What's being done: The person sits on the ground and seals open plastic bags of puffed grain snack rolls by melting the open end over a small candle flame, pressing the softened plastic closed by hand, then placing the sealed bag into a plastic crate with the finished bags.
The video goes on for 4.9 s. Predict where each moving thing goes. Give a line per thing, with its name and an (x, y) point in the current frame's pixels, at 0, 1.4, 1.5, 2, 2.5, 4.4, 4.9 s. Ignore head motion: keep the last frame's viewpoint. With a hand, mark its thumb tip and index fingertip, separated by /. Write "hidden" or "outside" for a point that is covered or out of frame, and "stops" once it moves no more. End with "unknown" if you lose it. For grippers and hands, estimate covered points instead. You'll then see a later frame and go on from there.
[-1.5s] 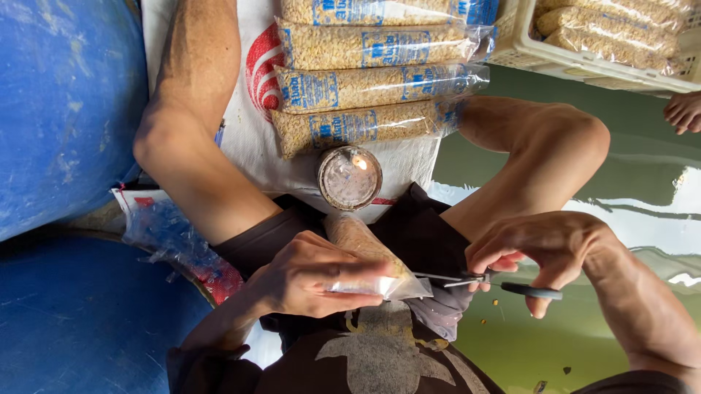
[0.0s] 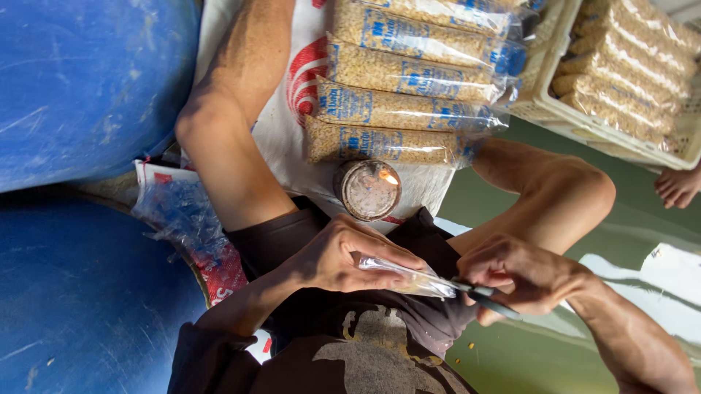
black-handled scissors: (469, 291) (374, 197) stops
clear bag of puffed grain: (400, 278) (385, 300) (395, 304) (614, 183) (561, 46) (606, 40) (606, 40)
clear bag of puffed grain: hidden hidden hidden outside outside outside (460, 311)
left hand: (398, 285)/(416, 266) (430, 381)/(435, 357) (475, 385)/(485, 366) outside outside (490, 299)/(471, 197) (412, 299)/(423, 254)
right hand: (479, 329)/(478, 307) (410, 276)/(392, 244) (398, 326)/(374, 287) (657, 169)/(632, 161) (563, 34)/(587, 30) outside outside/(497, 368)

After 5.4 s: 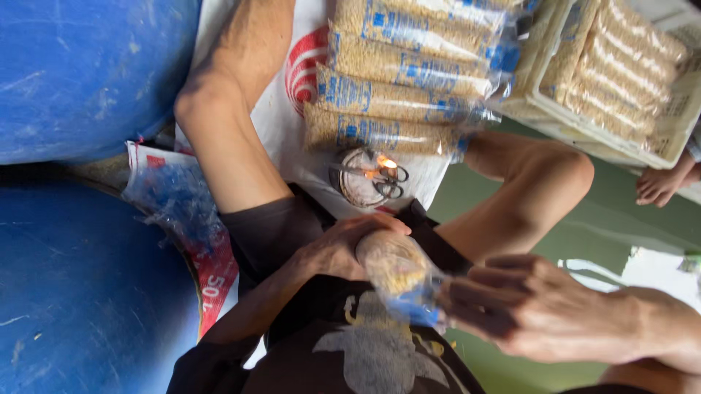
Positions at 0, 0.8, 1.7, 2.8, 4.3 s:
clear bag of puffed grain: (394, 268) (411, 261) (384, 265) (372, 255) (394, 270)
left hand: (389, 275)/(398, 232) (400, 285)/(416, 237) (384, 307)/(384, 289) (382, 299)/(386, 260) (346, 221)/(364, 224)
right hand: (496, 324)/(468, 299) (511, 264)/(479, 208) (432, 312)/(422, 290) (408, 312)/(400, 252) (400, 206)/(389, 207)

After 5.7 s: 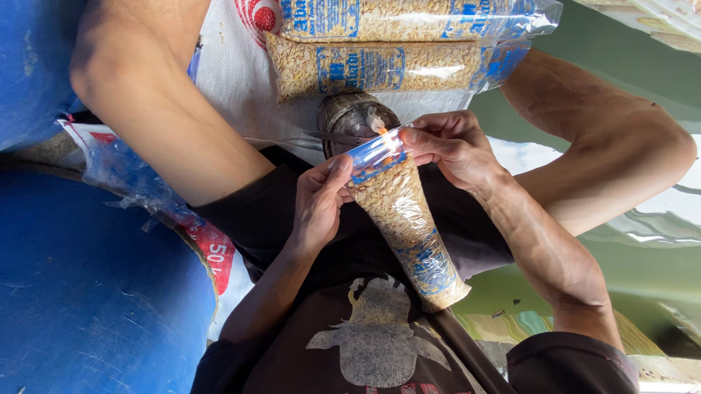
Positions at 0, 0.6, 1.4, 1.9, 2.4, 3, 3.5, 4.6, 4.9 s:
black-handled scissors: (348, 139) (348, 139) (348, 139) (348, 139) (348, 139) (348, 139) (348, 139) (371, 152) (499, 264)
clear bag of puffed grain: (405, 219) (419, 217) (424, 215) (405, 221) (399, 223) (410, 249) (381, 251) stops
left hand: (341, 162)/(363, 160) (371, 157)/(386, 146) (377, 155)/(391, 148) (342, 175)/(357, 163) (335, 170)/(352, 165) (358, 222)/(368, 206) (370, 299)/(392, 291) (394, 302)/(406, 283) (384, 308)/(399, 279)
right hand: (410, 134)/(402, 136) (447, 131)/(440, 134) (456, 127)/(449, 126) (413, 136)/(407, 134) (407, 134)/(401, 136) (427, 179)/(425, 183) (454, 305)/(440, 302) (394, 163)/(396, 145) (524, 308)/(479, 250)

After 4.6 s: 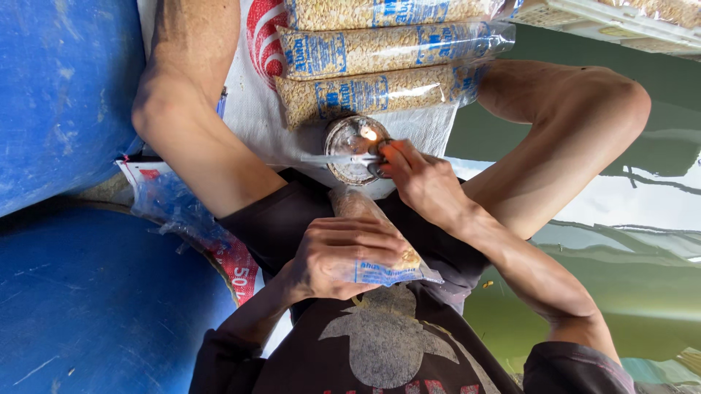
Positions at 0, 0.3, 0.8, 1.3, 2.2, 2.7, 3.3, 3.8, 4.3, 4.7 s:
black-handled scissors: (365, 159) (476, 227) (471, 270) (466, 255) (457, 200) (362, 151) stops
clear bag of puffed grain: (378, 235) (369, 232) (373, 230) (364, 223) (374, 234) (395, 253) outside outside outside outside
left hand: (392, 281)/(398, 257) (381, 282)/(388, 248) (375, 276)/(385, 257) (388, 265)/(400, 244) (394, 261)/(405, 221) (416, 307)/(414, 286) (199, 111)/(172, 87) outside outside outside
right hand: (389, 170)/(388, 154) (518, 279)/(469, 231) (529, 314)/(501, 262) (499, 288)/(527, 240) (457, 237)/(438, 213) (403, 189)/(399, 170) outside/(674, 128) outside outside outside

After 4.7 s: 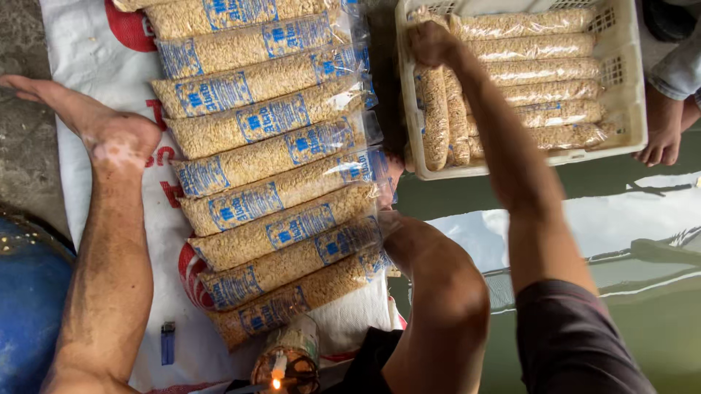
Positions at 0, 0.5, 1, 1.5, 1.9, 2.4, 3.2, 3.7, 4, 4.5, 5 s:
clear bag of puffed grain: (433, 98) (433, 95) (426, 122) stops
clear bag of puffed grain: hidden outside outside outside outside (194, 176) outside outside outside outside outside
left hand: outside/(8, 87) (16, 77)/outside outside/(10, 103) outside outside outside/(344, 357) outside outside outside outside outside
right hand: (413, 22)/(413, 36) (399, 90)/(406, 96) (416, 110)/(420, 119) outside outside unknown

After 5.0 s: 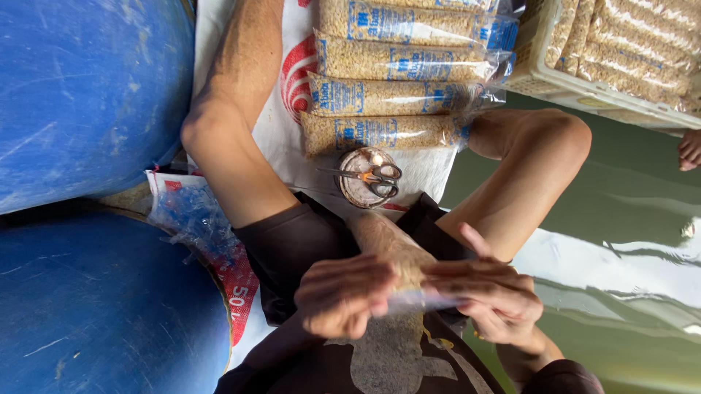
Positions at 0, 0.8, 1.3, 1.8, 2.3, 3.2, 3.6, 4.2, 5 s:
clear bag of puffed grain: (392, 257) (381, 241) (373, 243) (371, 243) (376, 247) (428, 271) (413, 256) (405, 251) (404, 244)
left hand: (368, 281)/(376, 277) (341, 252)/(349, 251) (351, 268)/(353, 244) (371, 280)/(371, 236) (360, 274)/(375, 246) (371, 213)/(390, 216) (354, 212)/(376, 215) (346, 214)/(366, 216) (343, 210)/(365, 210)
right hand: (454, 294)/(433, 280) (429, 271)/(402, 255) (417, 246)/(395, 233) (395, 288)/(385, 232) (402, 279)/(392, 243) (417, 194)/(413, 209) (407, 192)/(399, 199) (397, 188)/(389, 191) (394, 182)/(388, 188)

